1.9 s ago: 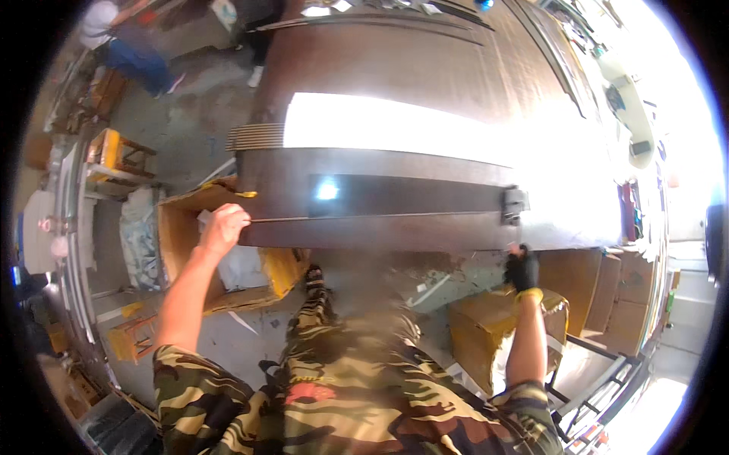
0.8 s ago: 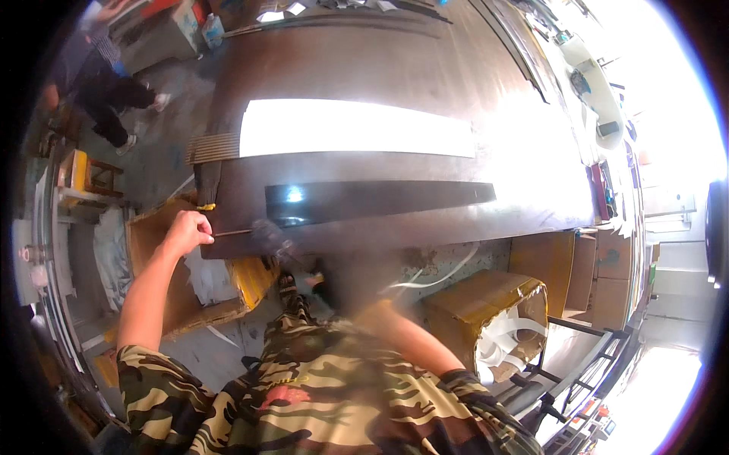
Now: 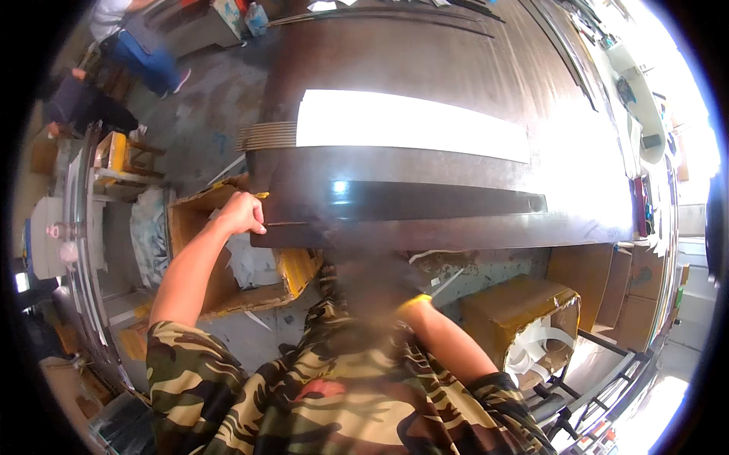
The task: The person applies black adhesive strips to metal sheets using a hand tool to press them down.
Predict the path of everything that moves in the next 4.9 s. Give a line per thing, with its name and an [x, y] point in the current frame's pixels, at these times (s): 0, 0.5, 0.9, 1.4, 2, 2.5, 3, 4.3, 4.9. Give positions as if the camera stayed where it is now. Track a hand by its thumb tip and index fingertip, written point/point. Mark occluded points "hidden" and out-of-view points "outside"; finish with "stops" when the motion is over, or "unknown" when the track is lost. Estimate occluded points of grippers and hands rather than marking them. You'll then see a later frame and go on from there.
yellow-handled pressing tool: [342, 241] [575, 204] [585, 198] stops
black strip on thin rod: [427, 201] [440, 201] [425, 202] [425, 199] [416, 159] [395, 54] [388, 52] stops
left hand: [262, 233]/[256, 224] [244, 234]/[241, 225] [249, 236]/[253, 233] [273, 226]/[268, 224] [280, 158]/[280, 150] [269, 80]/[269, 81] [232, 163]/[232, 171] [289, 225]/[284, 218] [294, 222]/[289, 222]
right hand: [355, 276]/[360, 264] [568, 217]/[583, 218] [445, 238]/[474, 205] [303, 264]/[301, 230] [483, 160]/[490, 167] [463, 90]/[456, 90] [416, 179]/[436, 144] [347, 211]/[356, 204] [335, 212]/[336, 210]

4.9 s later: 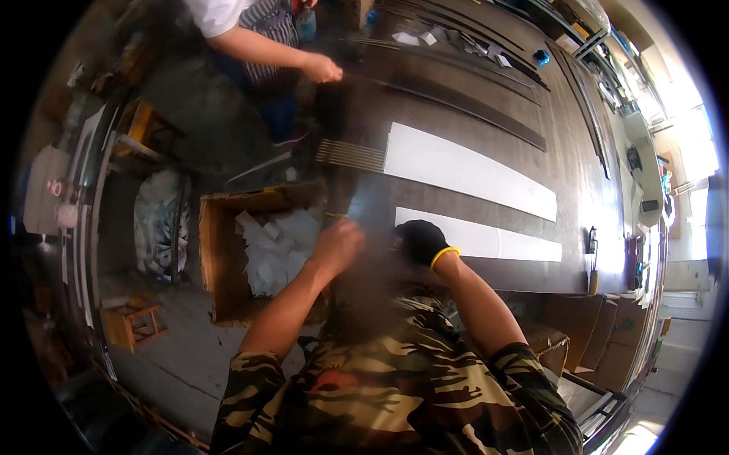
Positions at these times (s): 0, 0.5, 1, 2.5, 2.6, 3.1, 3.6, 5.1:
yellow-handled pressing tool: [592, 259] [592, 259] [592, 259] [561, 267] [569, 274] [511, 274] [402, 268] [582, 265]
black strip on thin rod: [478, 240] [479, 239] [466, 232] [481, 238] [484, 238] [479, 236] [483, 240] [485, 241]
white backing paper: [478, 239] [554, 256] [528, 399] hidden hidden hidden hidden hidden
left hand: [359, 245]/[355, 244] [354, 246]/[350, 243] [321, 237]/[320, 232] [322, 242]/[321, 239] [324, 237]/[323, 234] [314, 243]/[313, 235] [319, 244]/[317, 234] [308, 243]/[315, 239]
right hand: [400, 243]/[400, 242] [577, 276]/[579, 281] [527, 406]/[535, 407] [552, 285]/[553, 290] [561, 285]/[563, 291] [479, 294]/[477, 288] [427, 293]/[430, 279] [516, 272]/[541, 252]

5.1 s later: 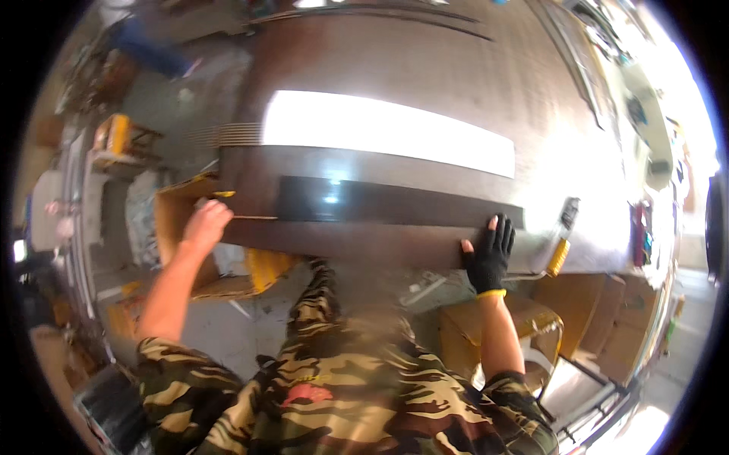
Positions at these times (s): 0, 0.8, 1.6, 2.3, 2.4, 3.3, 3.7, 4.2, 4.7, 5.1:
black strip on thin rod: [399, 205] [382, 206] [407, 71] [403, 56] stops
white backing paper: hidden hidden hidden hidden hidden [397, 201] [387, 200] [395, 199] [570, 268] [588, 427]
left hand: [221, 221]/[228, 217] [247, 218]/[243, 215] [253, 72]/[252, 68] [220, 120]/[211, 118] [214, 153]/[210, 160] [226, 209]/[227, 217] [257, 215]/[252, 210] [260, 213]/[254, 210] [247, 214]/[243, 210] [232, 211]/[229, 206]
right hand: [466, 243]/[497, 217] [271, 257]/[265, 222] [449, 80]/[439, 88] [421, 189]/[450, 154] [349, 193]/[370, 149] [398, 215]/[395, 231] [306, 213]/[312, 198] [305, 204]/[308, 207] [585, 311]/[584, 312] [523, 406]/[524, 411]

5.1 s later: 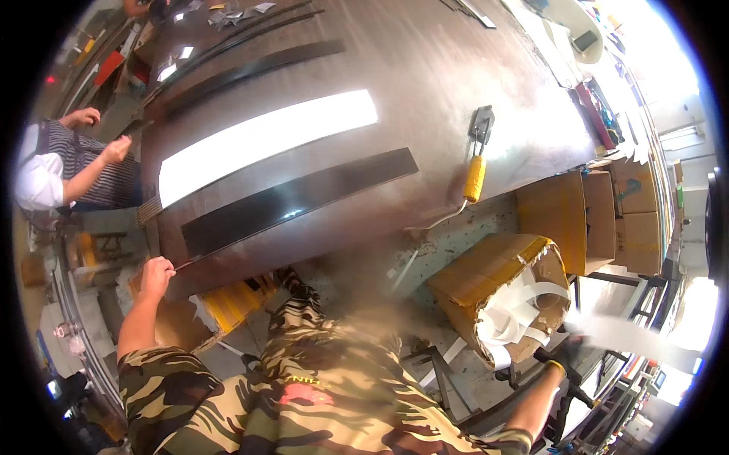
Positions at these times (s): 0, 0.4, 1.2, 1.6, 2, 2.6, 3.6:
yellow-handled pressing tool: [478, 154] [480, 142] [464, 170] [454, 185] [189, 285] [193, 276] [365, 188]
black strip on thin rod: [298, 198] [295, 195] [253, 210] [269, 207] stops
right hand: [549, 345]/[554, 350] [461, 165]/[487, 171] [246, 306]/[253, 288] [468, 209]/[469, 216] [244, 298]/[252, 281] [244, 293]/[249, 281] [399, 227]/[405, 223]

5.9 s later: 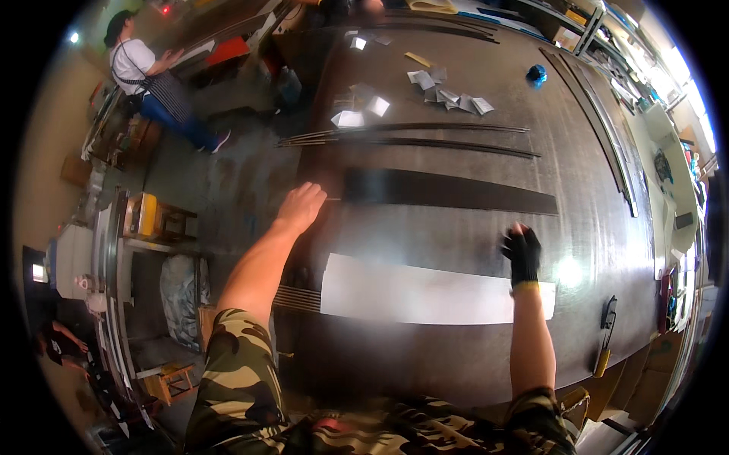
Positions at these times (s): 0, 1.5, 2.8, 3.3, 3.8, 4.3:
yellow-handled pressing tool: [607, 336] [607, 336] [607, 336] [607, 336] [605, 331] [501, 388]
black strip on thin rod: [447, 190] [454, 172] stops
black strip on thin rod: hidden [437, 363] [405, 356] [441, 327] [439, 317] [458, 354]
white backing paper: hidden [437, 362] [464, 332] hidden hidden hidden
left hand: [317, 201]/[320, 197] [289, 360]/[283, 353] [316, 361]/[312, 359] [287, 354]/[287, 352] [287, 354]/[287, 347] [299, 355]/[298, 354]
right hand: [517, 230]/[516, 229] [424, 371]/[440, 370] [481, 352]/[482, 346] outside [591, 343]/[600, 341] [492, 400]/[499, 396]

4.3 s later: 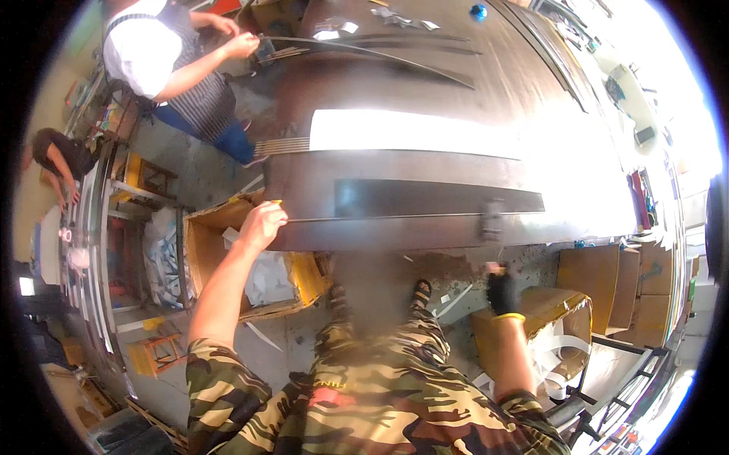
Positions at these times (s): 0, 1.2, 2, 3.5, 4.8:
yellow-handled pressing tool: [492, 233] hidden [443, 218] [586, 188] [586, 188]
black strip on thin rod: [439, 199] [431, 199] [430, 202] [434, 197] [427, 66]
left hand: [282, 221]/[281, 219] [278, 225]/[276, 220] [273, 230]/[271, 222] [281, 229]/[276, 225] [278, 88]/[279, 89]
right hand: [488, 268]/[495, 264] [405, 267]/[409, 260] [457, 268]/[458, 263] [466, 229]/[492, 200] [467, 89]/[458, 86]

